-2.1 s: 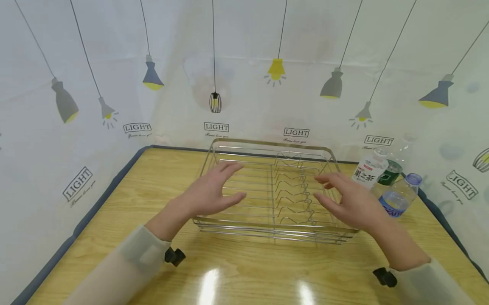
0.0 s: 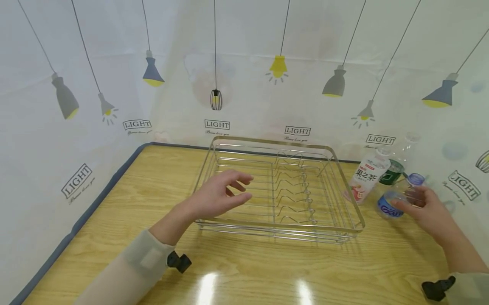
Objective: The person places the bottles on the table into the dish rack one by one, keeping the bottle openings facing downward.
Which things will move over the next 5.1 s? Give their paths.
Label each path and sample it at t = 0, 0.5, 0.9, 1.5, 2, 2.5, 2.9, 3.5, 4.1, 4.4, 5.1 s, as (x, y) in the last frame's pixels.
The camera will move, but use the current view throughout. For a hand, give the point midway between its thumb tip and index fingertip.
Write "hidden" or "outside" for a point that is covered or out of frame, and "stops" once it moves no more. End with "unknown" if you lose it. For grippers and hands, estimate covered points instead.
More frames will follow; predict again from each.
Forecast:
small clear bottle with blue label: (399, 197) (400, 196) (403, 188) (388, 171) (356, 168) (317, 168) (294, 179) (280, 186) (277, 186) (274, 184) (274, 182)
right hand: (396, 191) (395, 190) (394, 185) (386, 172) (354, 165) (315, 168) (292, 177) (282, 187) (287, 184) (293, 182) (296, 177)

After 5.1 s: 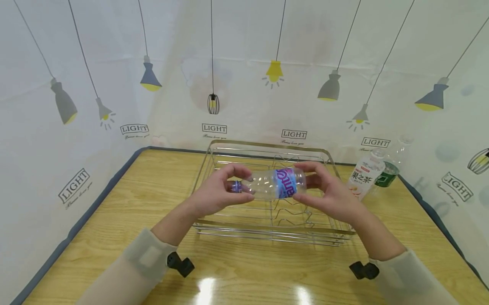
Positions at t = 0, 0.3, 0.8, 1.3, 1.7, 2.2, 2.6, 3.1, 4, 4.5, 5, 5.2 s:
small clear bottle with blue label: (270, 185) (270, 184) (270, 183) (267, 178) (265, 178) (268, 179) (270, 177) (274, 175) (264, 152) (247, 133) (236, 131) (231, 131)
left hand: (252, 185) (256, 186) (262, 184) (262, 182) (262, 180) (264, 182) (260, 182) (224, 174) (206, 195) stops
right hand: (293, 180) (292, 177) (286, 172) (280, 163) (275, 168) (271, 169) (273, 169) (278, 167) (268, 144) (252, 126) (242, 124) (237, 124)

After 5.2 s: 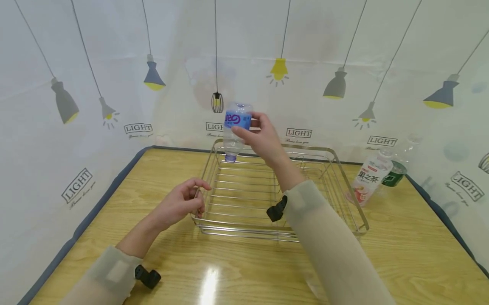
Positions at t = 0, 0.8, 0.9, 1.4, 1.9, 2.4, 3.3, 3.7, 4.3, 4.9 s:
small clear bottle with blue label: (236, 130) (229, 140) (228, 141) (228, 150) (226, 155) stops
right hand: (242, 123) (235, 131) (235, 134) (233, 142) (230, 146) (232, 147) (251, 116) (286, 119) (373, 138) (416, 155)

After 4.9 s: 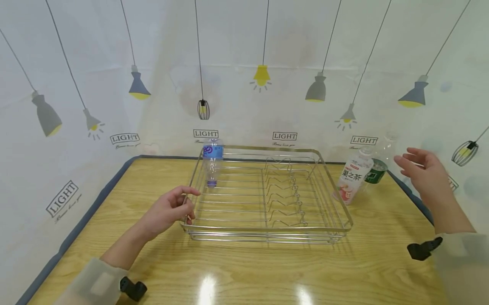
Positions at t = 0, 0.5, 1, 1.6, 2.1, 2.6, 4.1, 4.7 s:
clear bottle with green label: (379, 164) (379, 164) (378, 164) (396, 165) (413, 156) (396, 142) (283, 171) (270, 162)
left hand: (201, 197) (201, 198) (201, 198) (200, 198) (196, 194) (202, 175) (262, 158) (247, 157)
right hand: (394, 152) (382, 155) (376, 159) (395, 158) (413, 148) (393, 136) (280, 168) (287, 157)

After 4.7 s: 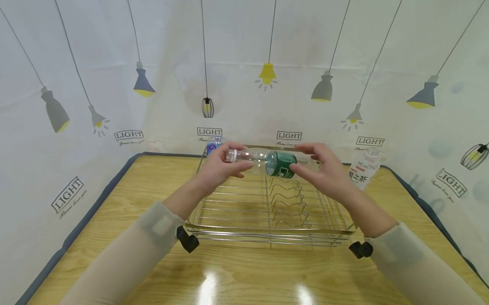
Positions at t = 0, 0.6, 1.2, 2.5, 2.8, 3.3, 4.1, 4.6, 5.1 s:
clear bottle with green label: (275, 163) (266, 147) (269, 150) (269, 163) (267, 165) (263, 162) (263, 153) (260, 144) (255, 135)
left hand: (251, 157) (244, 159) (250, 159) (263, 169) (261, 169) (257, 168) (218, 176) (201, 185) (205, 187)
right hand: (292, 157) (290, 160) (285, 159) (276, 150) (271, 153) (263, 158) (265, 151) (262, 142) (257, 132)

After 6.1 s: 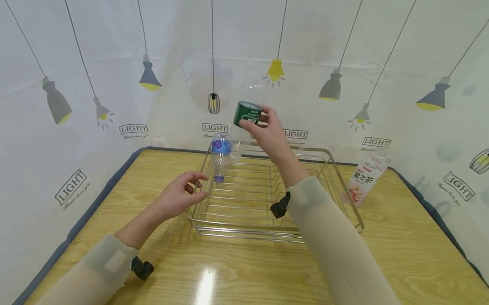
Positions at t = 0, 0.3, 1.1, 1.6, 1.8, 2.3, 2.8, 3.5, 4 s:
clear bottle with green label: (246, 119) (248, 119) (251, 136) (246, 142) (245, 144) stops
right hand: (249, 115) (251, 115) (253, 130) (250, 136) (248, 138) (248, 141) (248, 144) (248, 144) (252, 137)

